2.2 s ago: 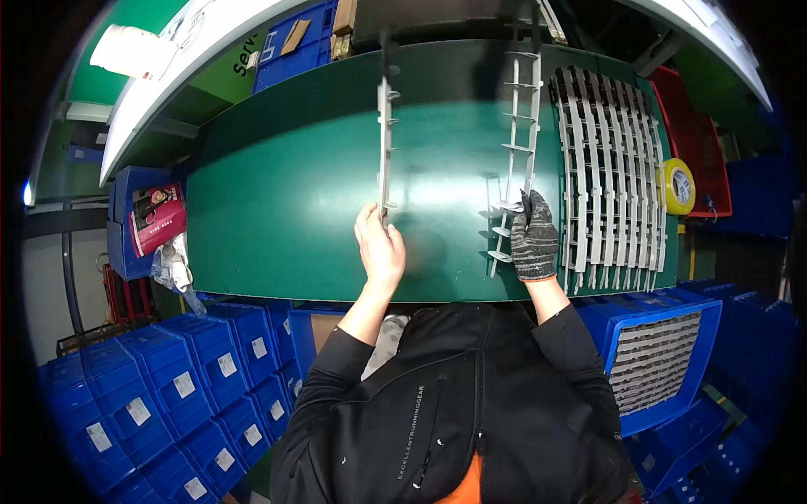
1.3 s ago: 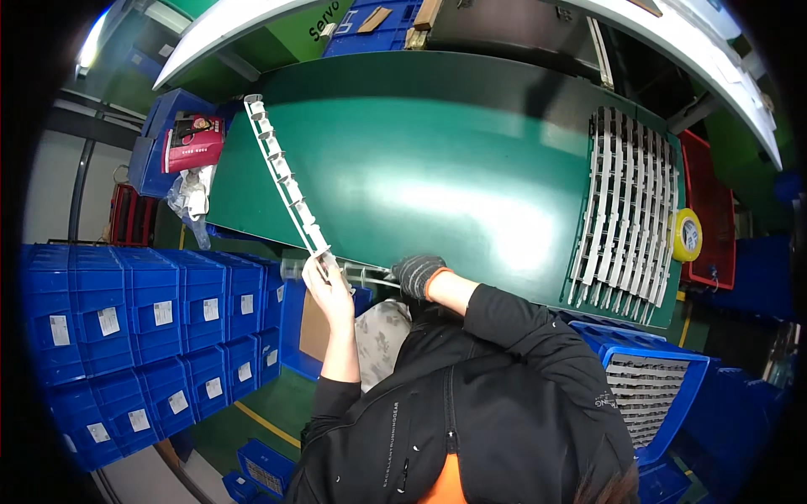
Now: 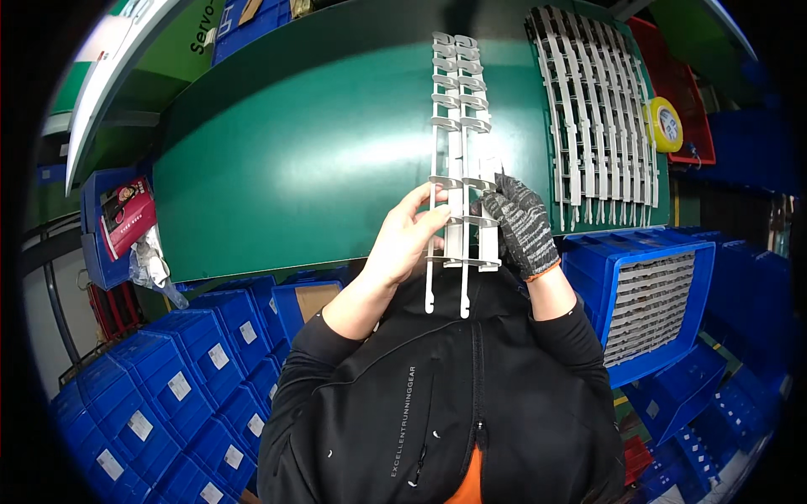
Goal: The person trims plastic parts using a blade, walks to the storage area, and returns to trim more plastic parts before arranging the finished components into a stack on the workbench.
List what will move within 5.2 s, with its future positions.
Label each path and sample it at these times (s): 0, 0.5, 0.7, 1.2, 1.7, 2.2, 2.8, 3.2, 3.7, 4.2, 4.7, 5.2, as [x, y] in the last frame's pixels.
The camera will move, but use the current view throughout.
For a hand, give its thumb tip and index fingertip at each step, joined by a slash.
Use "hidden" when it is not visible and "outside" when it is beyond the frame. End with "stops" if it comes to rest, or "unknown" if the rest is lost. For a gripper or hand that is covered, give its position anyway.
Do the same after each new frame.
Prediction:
gray finned plastic strip: [445, 164] [448, 150] [452, 138] [458, 122] [528, 106] [530, 103] [523, 98] hidden hidden hidden hidden hidden
gray finned plastic strip: [478, 164] [489, 149] [487, 137] [465, 120] [534, 106] [535, 104] [529, 99] hidden hidden hidden hidden hidden
gray finned plastic strip: hidden hidden hidden hidden hidden hidden hidden hidden [359, 18] [375, 142] [370, 123] [466, 177]
gray finned plastic strip: hidden hidden hidden hidden hidden hidden hidden hidden [400, 6] [411, 126] stops
small trimming blade: [502, 175] [501, 163] [501, 159] [508, 180] [514, 200] [520, 219] [523, 223] [512, 204] [462, 196] [462, 211] [490, 154] [536, 112]
left hand: [445, 209]/[442, 186] [452, 200]/[448, 179] [456, 196]/[448, 179] [464, 141]/[444, 130] [533, 122]/[510, 106] [552, 120]/[514, 92] outside outside [379, 89]/[378, 79] [386, 168]/[354, 147] [382, 189]/[352, 161] [415, 235]/[411, 193]
right hand: [485, 194]/[481, 182] [502, 183]/[502, 166] [490, 187]/[505, 166] [467, 195]/[482, 165] [536, 222]/[542, 207] [528, 237]/[525, 221] [527, 238]/[528, 227] [516, 220]/[518, 209] [469, 214]/[466, 198] [466, 225]/[460, 229] [496, 171]/[486, 174] [508, 131]/[503, 139]

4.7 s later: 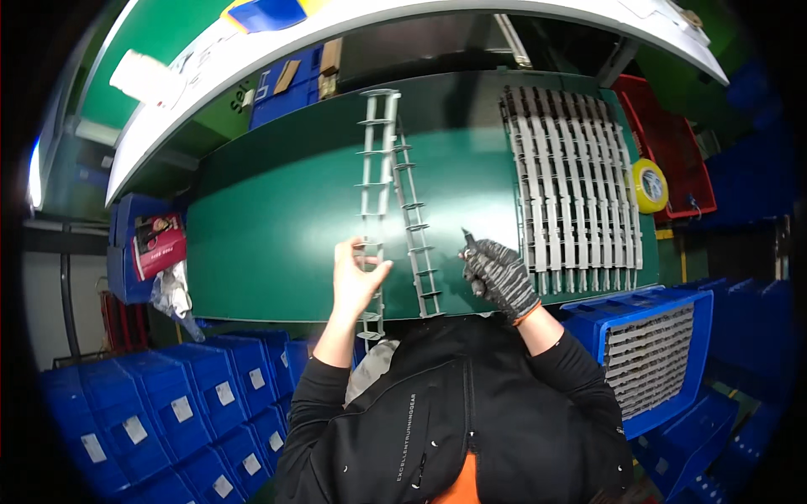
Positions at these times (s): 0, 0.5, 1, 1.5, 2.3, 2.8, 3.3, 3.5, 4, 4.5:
gray finned plastic strip: [375, 208] [444, 257] [414, 274] [419, 271] [415, 271] [411, 276] [418, 275] [418, 277] [421, 279] [429, 281]
small trimming blade: [468, 237] [501, 199] [467, 234] [473, 234] [441, 259] [467, 250] [442, 269] [455, 256] [468, 237] [487, 221]
left hand: [383, 265]/[359, 240] [402, 303]/[403, 269] [418, 275]/[431, 276] [415, 277]/[431, 272] [411, 269]/[433, 267] [410, 279]/[431, 270] [416, 278]/[435, 271] [417, 279]/[436, 271] [418, 278]/[436, 273] [425, 283]/[450, 281]
right hand: [472, 251]/[466, 253] [477, 218]/[475, 224] [482, 246]/[479, 238] [484, 250]/[476, 248] [457, 268]/[463, 262] [478, 260]/[483, 255] [458, 277]/[463, 271] [468, 268]/[475, 263] [483, 248]/[480, 250] [490, 234]/[473, 233]

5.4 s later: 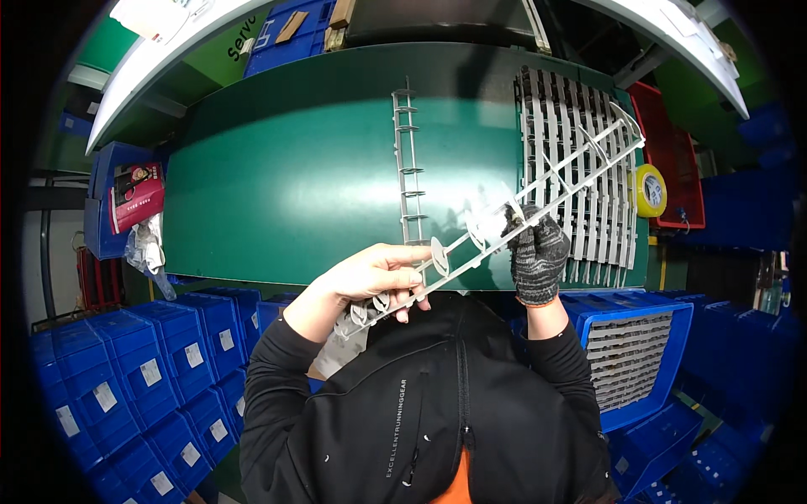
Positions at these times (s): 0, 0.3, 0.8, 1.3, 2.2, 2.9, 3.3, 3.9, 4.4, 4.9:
gray finned plastic strip: [489, 237] [488, 232] [440, 226] [466, 203] [464, 167] [493, 181] [427, 181] [385, 179] [354, 181] [356, 176]
gray finned plastic strip: [409, 178] [409, 178] [409, 178] [409, 178] [409, 178] [409, 178] [409, 178] [409, 178] [408, 181] [384, 194]
small trimming blade: hidden hidden [470, 210] [455, 214] [440, 230] [427, 235] [420, 238] [391, 227] [413, 204] [415, 212]
left hand: [420, 275]/[438, 252] [419, 265]/[438, 250] [431, 259]/[427, 253] [438, 253]/[436, 235] [415, 223]/[419, 232] [427, 246]/[431, 219] [380, 217]/[403, 218] [344, 213]/[372, 214] [331, 219]/[349, 217] [307, 164]/[313, 156]
right hand: [516, 223]/[509, 213] [496, 234]/[489, 230] [484, 224]/[483, 227] [469, 217]/[468, 210] [447, 253]/[444, 252] [479, 200]/[471, 200] [439, 248]/[437, 243] [398, 236]/[405, 233] [406, 219]/[423, 208] [419, 248]/[420, 237]

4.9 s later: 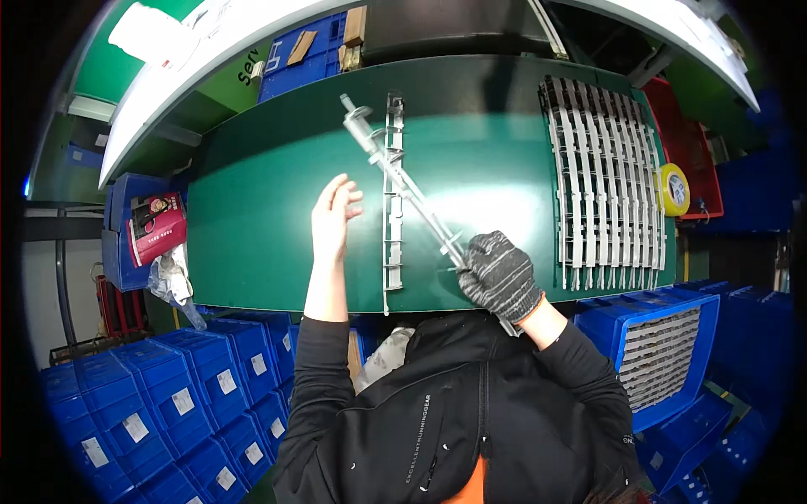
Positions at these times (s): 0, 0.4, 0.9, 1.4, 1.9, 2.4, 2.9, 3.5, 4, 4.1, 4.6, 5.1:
gray finned plastic strip: [430, 219] [332, 258] [438, 313] [440, 317] [442, 314] [241, 291] [434, 236] [453, 269] stops
small trimming blade: [459, 234] [465, 244] [475, 261] [497, 263] [510, 237] [519, 231] [512, 216] [503, 194] [469, 253] [494, 234] [473, 252] [502, 238]
left hand: [343, 191]/[347, 181] [197, 167]/[219, 153] [465, 239]/[471, 245] [482, 244]/[483, 252] [479, 242]/[477, 248] [94, 317]/[128, 336] [255, 277]/[279, 292] [456, 225]/[484, 255] [444, 224]/[465, 232] [442, 225]/[463, 234] [443, 226]/[462, 236] [445, 230]/[454, 246]
right hand: [468, 272]/[469, 260] [500, 258]/[493, 250] [484, 278]/[486, 276] [506, 274]/[510, 267] [493, 257]/[495, 260] [494, 253]/[491, 247] [556, 193]/[557, 192] [506, 223]/[506, 207] [489, 262]/[494, 257] [501, 251]/[507, 249] [488, 267]/[494, 261] [516, 253]/[506, 255]

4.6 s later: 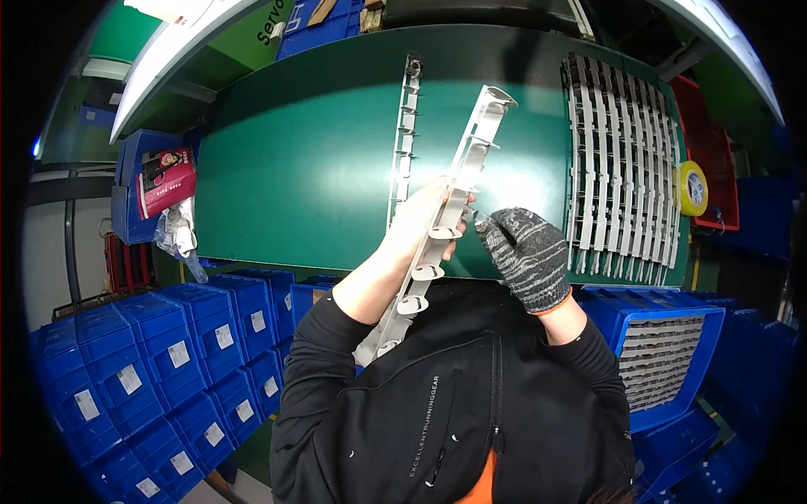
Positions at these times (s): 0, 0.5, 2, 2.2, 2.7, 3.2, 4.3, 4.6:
gray finned plastic strip: [401, 157] [401, 157] [401, 157] [401, 157] [401, 157] [401, 157] [371, 162] [282, 172]
gray finned plastic strip: [440, 226] [444, 228] [536, 179] [508, 151] [504, 161] [504, 150] [506, 168] [362, 270]
small trimming blade: [474, 213] [506, 202] hidden hidden [477, 222] [484, 204] [509, 194] [395, 265]
left hand: [445, 182]/[465, 197] [447, 187]/[455, 205] [425, 230]/[430, 238] [427, 218]/[426, 238] [443, 200]/[446, 226] [460, 205]/[466, 219] [355, 210]/[354, 206] [305, 240]/[300, 231]
right hand: [489, 230]/[496, 226] [519, 219]/[509, 221] [645, 139]/[639, 132] [597, 154]/[588, 146] [495, 238]/[492, 231] [494, 227]/[496, 221] [512, 202]/[521, 193] [412, 260]/[409, 253]

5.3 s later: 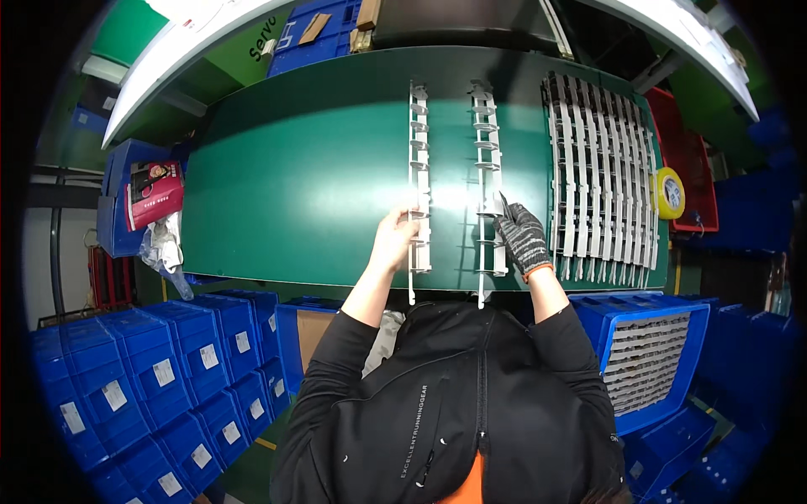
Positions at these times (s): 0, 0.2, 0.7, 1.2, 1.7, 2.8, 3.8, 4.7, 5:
gray finned plastic strip: [419, 186] [451, 195] [466, 215] [469, 211] [472, 191] [532, 160] [532, 165] [533, 165] [505, 169]
gray finned plastic strip: [488, 186] [489, 199] [493, 219] [497, 215] [501, 193] [537, 162] [539, 165] [538, 165] [509, 169]
small trimming blade: [503, 199] [516, 208] [517, 229] [522, 224] [522, 204] [519, 251] hidden [442, 228] [442, 228]
batch of nested gray plastic strips: [589, 174] [589, 174] [589, 174] [589, 174] [589, 174] [589, 174] [589, 174] [571, 176] [542, 173]
left hand: [417, 225]/[418, 209] [447, 213]/[449, 200] [458, 233]/[460, 220] [458, 227]/[463, 216] [469, 229]/[468, 215] [540, 176]/[523, 166] [564, 181]/[519, 146] [562, 182]/[518, 147] [532, 185]/[488, 154]
right hand: [498, 218]/[508, 209] [500, 230]/[499, 222] [501, 248]/[497, 239] [506, 246]/[503, 234] [510, 228]/[515, 214] [521, 267]/[522, 256] [466, 269]/[467, 255] [587, 185]/[604, 174] [570, 182]/[591, 175]

